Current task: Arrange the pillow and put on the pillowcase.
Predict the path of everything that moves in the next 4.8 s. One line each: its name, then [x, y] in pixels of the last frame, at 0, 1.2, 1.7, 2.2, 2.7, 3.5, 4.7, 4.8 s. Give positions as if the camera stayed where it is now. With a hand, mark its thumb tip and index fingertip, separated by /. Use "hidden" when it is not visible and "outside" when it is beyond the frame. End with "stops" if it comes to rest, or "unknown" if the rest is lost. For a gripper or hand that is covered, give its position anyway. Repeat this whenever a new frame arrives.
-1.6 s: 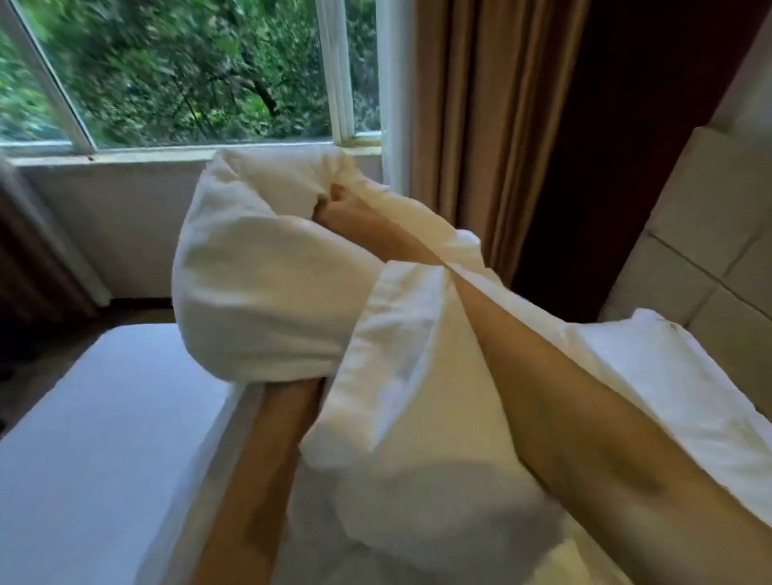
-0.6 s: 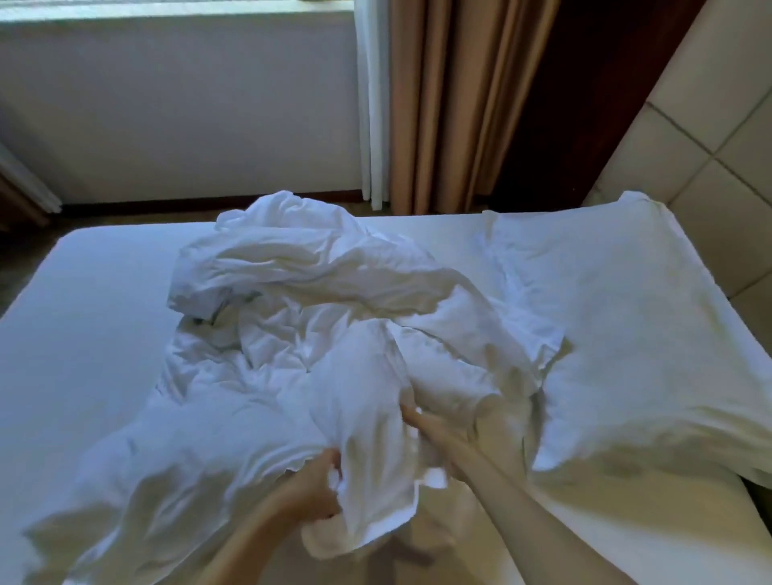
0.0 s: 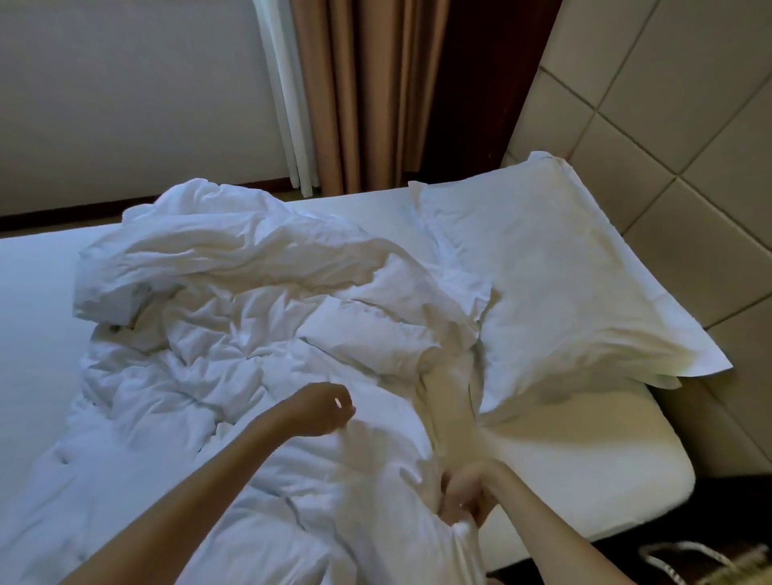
white duvet: [277, 368] [404, 144] [436, 198] [472, 261] [662, 428] [484, 403] [391, 227] [422, 210]
left hand: [355, 406]/[353, 412] [613, 131]/[617, 140] unknown
right hand: [444, 521]/[424, 511] outside unknown

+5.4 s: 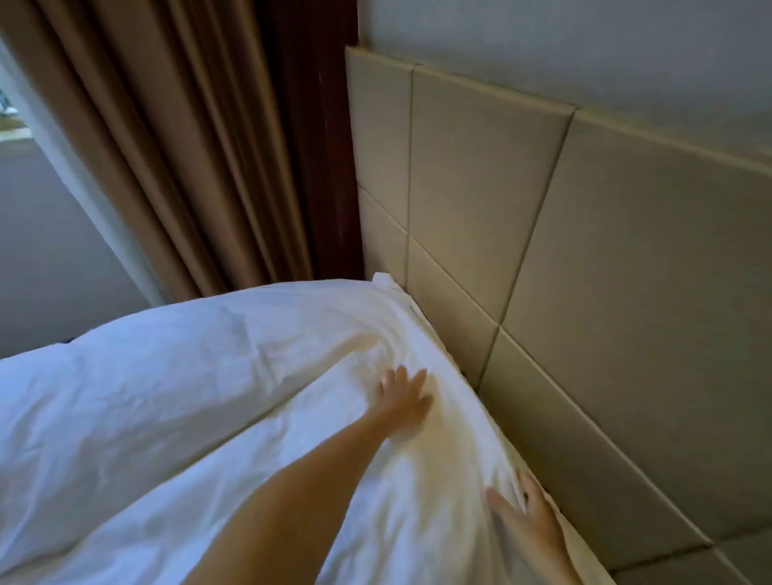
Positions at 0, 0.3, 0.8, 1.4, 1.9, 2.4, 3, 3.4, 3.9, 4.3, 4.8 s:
white duvet: [205, 434] [222, 479] outside outside outside [265, 561] [265, 561] outside hidden hidden hidden
left hand: [427, 388]/[418, 362] [419, 471]/[420, 428] outside outside outside unknown
right hand: [483, 483]/[509, 463] outside outside outside outside outside unknown

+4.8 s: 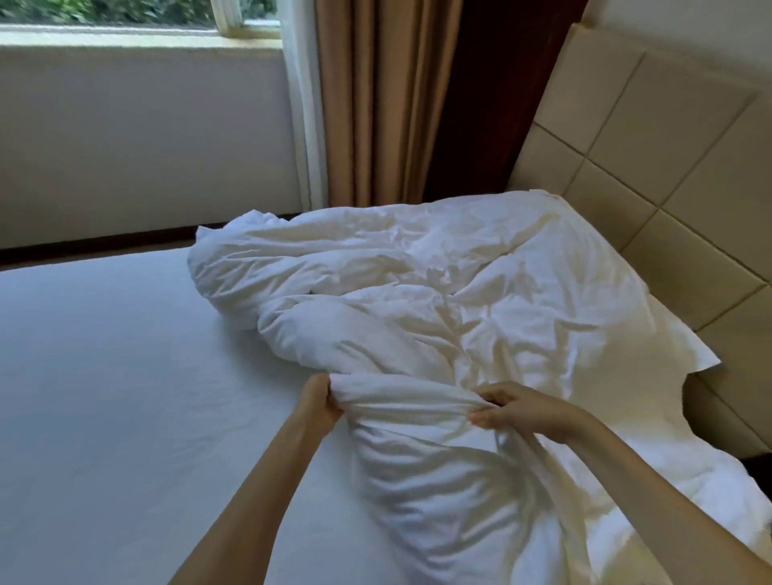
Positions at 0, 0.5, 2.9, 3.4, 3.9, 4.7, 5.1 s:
white duvet: [458, 356] [404, 334] outside outside outside [251, 488] [251, 488]
left hand: [328, 383]/[341, 377] [371, 371]/[371, 365] outside outside unknown
right hand: [466, 418]/[461, 420] [475, 366]/[474, 372] outside unknown

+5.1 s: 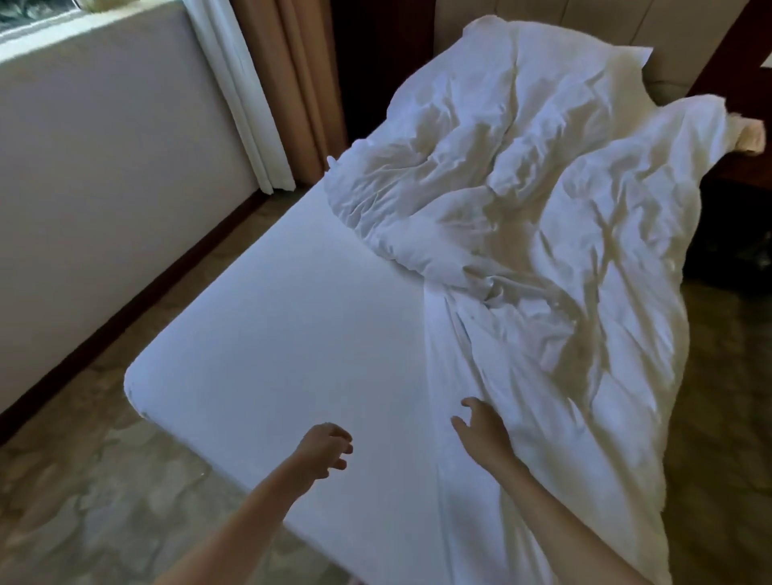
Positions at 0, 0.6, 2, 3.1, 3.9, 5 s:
white duvet: [543, 265] [532, 269] [439, 267] [490, 310] [490, 310] [365, 211]
left hand: [339, 447]/[351, 443] [342, 370]/[352, 372] [255, 338]/[303, 387] [10, 459]/outside [163, 255]/[166, 245] [223, 263]/[218, 266]
right hand: [452, 416]/[463, 403] [462, 356]/[459, 354] [257, 387]/[303, 362] [166, 513]/[194, 499] [235, 298]/[234, 291] [296, 263]/[293, 267]

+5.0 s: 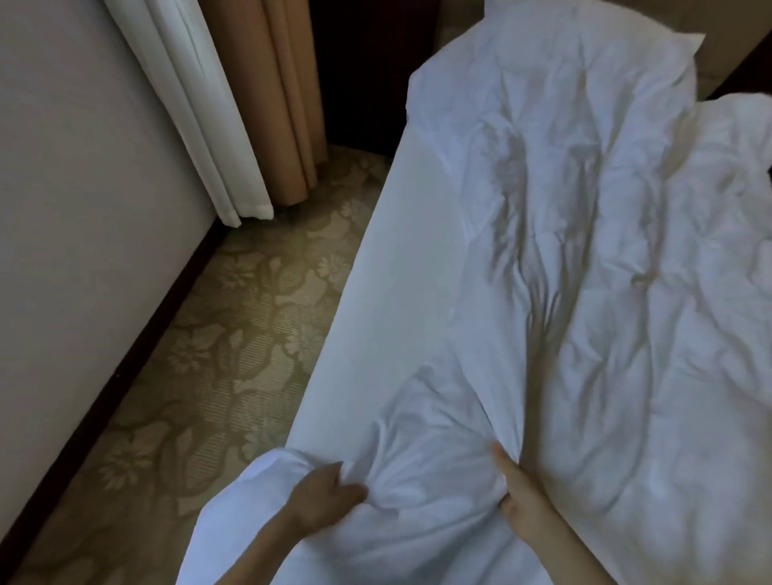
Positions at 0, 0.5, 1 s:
white duvet: [579, 338] [573, 474] outside
left hand: [368, 483]/[357, 488] outside outside
right hand: [487, 445]/[477, 448] outside outside

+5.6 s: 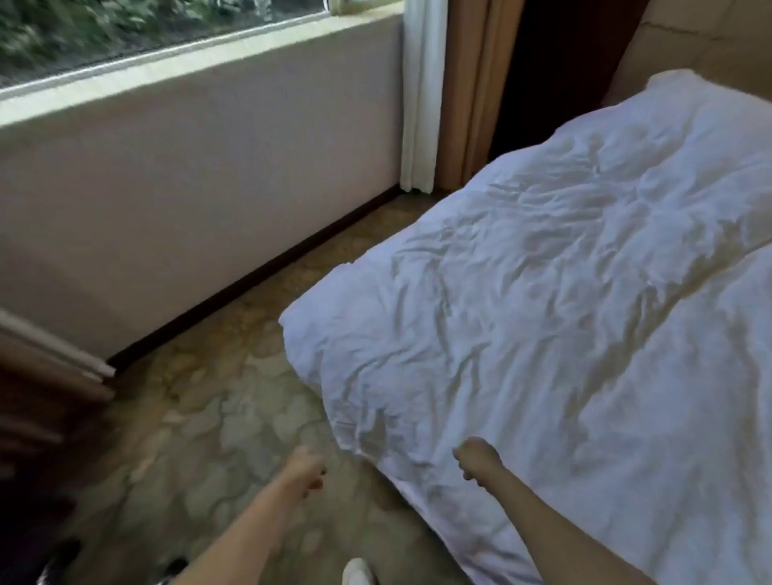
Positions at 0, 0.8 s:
left hand: [317, 465]/[323, 465] [186, 269]/[193, 268]
right hand: [461, 450]/[463, 457] [260, 255]/[256, 257]

